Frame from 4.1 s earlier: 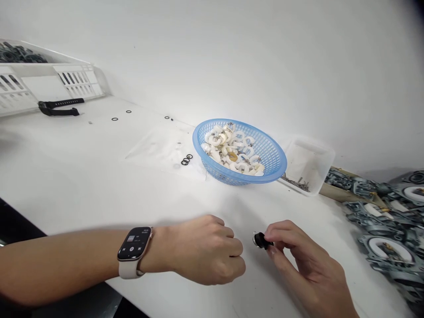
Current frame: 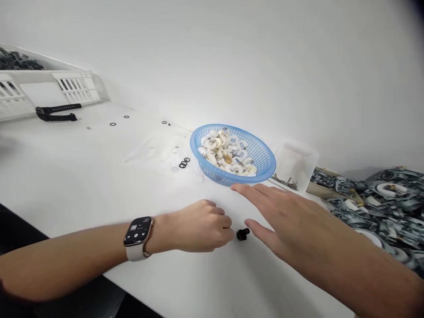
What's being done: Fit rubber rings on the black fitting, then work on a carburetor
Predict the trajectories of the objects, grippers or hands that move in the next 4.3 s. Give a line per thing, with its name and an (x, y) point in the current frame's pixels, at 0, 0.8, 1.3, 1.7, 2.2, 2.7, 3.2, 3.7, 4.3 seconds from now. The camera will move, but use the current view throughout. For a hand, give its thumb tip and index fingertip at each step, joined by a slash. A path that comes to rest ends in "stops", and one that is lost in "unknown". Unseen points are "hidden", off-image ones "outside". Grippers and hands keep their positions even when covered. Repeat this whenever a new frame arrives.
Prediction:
small black fitting with metal ring: (243, 234) (239, 230) (250, 236) (249, 238) (247, 238) (248, 235) (247, 225) stops
left hand: (214, 225)/(213, 237) (218, 225)/(216, 242) (238, 234)/(240, 236) (239, 237)/(235, 240) (236, 237)/(229, 248) (236, 237)/(233, 244) (239, 230)/(238, 233) (238, 228)/(242, 229) (237, 228)/(241, 228)
right hand: (258, 215)/(237, 202) (251, 231)/(244, 233) (256, 243)/(244, 228) (258, 246)/(241, 230) (252, 247)/(244, 237) (252, 241)/(247, 237) (253, 227)/(240, 224) (256, 225)/(244, 225) (256, 226)/(245, 226)

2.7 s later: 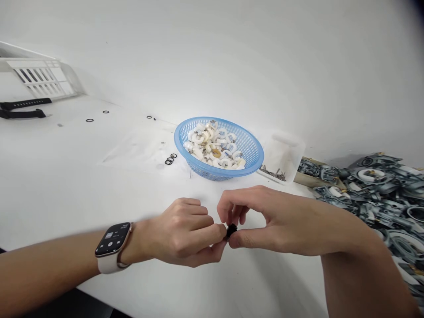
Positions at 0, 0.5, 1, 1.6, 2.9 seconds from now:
small black fitting with metal ring: (231, 231) (229, 221) (231, 220) (231, 222) (224, 217)
left hand: (220, 233)/(216, 241) (222, 226)/(221, 229) (222, 224)/(225, 225) (221, 224)/(224, 224) (223, 252)/(201, 253)
right hand: (234, 237)/(229, 233) (235, 222)/(222, 220) (238, 220)/(225, 221) (238, 221)/(226, 222) (236, 222)/(228, 223)

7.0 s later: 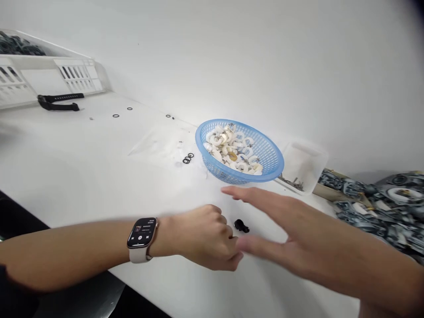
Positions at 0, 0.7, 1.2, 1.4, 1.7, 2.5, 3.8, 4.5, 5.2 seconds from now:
small black fitting with metal ring: (241, 226) (250, 240) (246, 241) (247, 243) (247, 247) (248, 246) (252, 245) (253, 240) (253, 240)
left hand: (238, 248)/(226, 240) (239, 242)/(231, 232) (246, 244)/(234, 235) (249, 248)/(236, 237) (249, 249)/(237, 239) (245, 247)/(237, 239) (246, 243)/(252, 236) (243, 236)/(251, 241) (243, 238)/(249, 241)
right hand: (239, 240)/(223, 189) (260, 250)/(250, 238) (254, 250)/(246, 239) (255, 253)/(249, 244) (254, 257)/(250, 247) (249, 254)/(251, 247) (256, 244)/(246, 240) (255, 251)/(244, 233) (256, 250)/(244, 232)

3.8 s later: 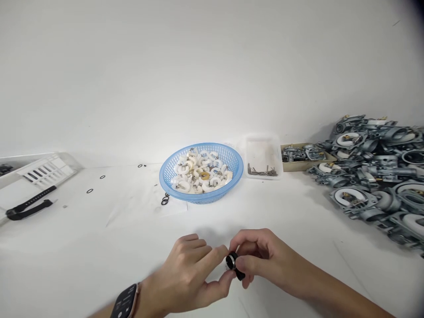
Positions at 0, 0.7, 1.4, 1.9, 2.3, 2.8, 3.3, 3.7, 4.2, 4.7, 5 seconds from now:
small black fitting with metal ring: (233, 263) (233, 257) (233, 258) (233, 257) (232, 261) (232, 260) (233, 260) (233, 257) stops
left hand: (226, 265)/(230, 254) (221, 260)/(229, 261) (223, 261)/(229, 261) (223, 262)/(227, 260) (229, 268)/(222, 265) (227, 269)/(220, 267) (225, 268)/(224, 263) (223, 270)/(225, 263) (224, 271)/(228, 260) (223, 277)/(228, 262) (224, 276)/(229, 256)
right hand: (233, 262)/(229, 261) (235, 271)/(225, 254) (234, 269)/(223, 253) (231, 271)/(227, 257) (231, 275)/(229, 263) (233, 272)/(229, 260) (232, 270)/(229, 259) (233, 269)/(229, 255) (234, 266)/(230, 252) stops

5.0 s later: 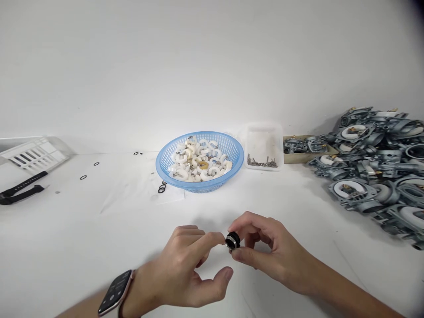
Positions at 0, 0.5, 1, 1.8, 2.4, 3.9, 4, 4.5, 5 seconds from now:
small black fitting with metal ring: (233, 241) (232, 241) (233, 241) (233, 243) (233, 242) (231, 245) (231, 245) (230, 253) (229, 249)
left hand: (221, 262)/(227, 244) (220, 262)/(227, 248) (222, 261)/(229, 243) (221, 260)/(224, 250) (221, 257)/(228, 243) (217, 246)/(226, 249) stops
right hand: (232, 253)/(230, 240) (231, 251)/(230, 238) (231, 252)/(230, 240) (232, 254)/(231, 241) (232, 254)/(230, 239) (232, 258)/(227, 244) (231, 257)/(225, 244) (231, 268)/(220, 243) (231, 260)/(225, 249)

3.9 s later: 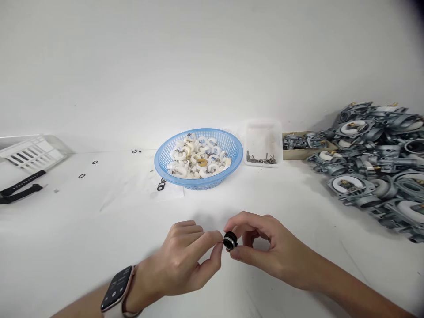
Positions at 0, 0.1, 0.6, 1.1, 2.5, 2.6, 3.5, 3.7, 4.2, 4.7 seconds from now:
left hand: (216, 241)/(225, 244) (216, 242)/(225, 244) (213, 240)/(222, 246) (215, 242)/(225, 240) (222, 250)/(223, 244) (222, 249)/(222, 245) (222, 252)/(223, 244) (221, 248)/(223, 242) (221, 248)/(222, 242) (223, 255)/(222, 245)
right hand: (231, 253)/(226, 240) (230, 252)/(224, 239) (230, 263)/(219, 238) (230, 255)/(224, 244) (232, 257)/(226, 247) (233, 257)/(227, 249) (232, 257)/(226, 246) (232, 259)/(225, 246) (233, 257)/(222, 245) (235, 254)/(223, 239)

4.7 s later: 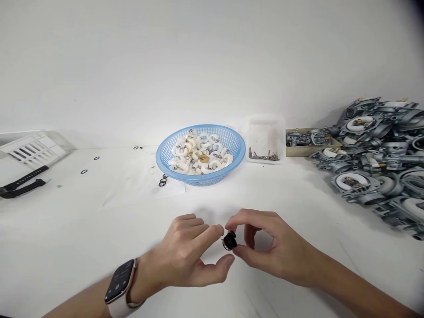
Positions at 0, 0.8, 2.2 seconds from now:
right hand: (237, 249)/(225, 234) (242, 244)/(233, 241) (240, 245)/(229, 239)

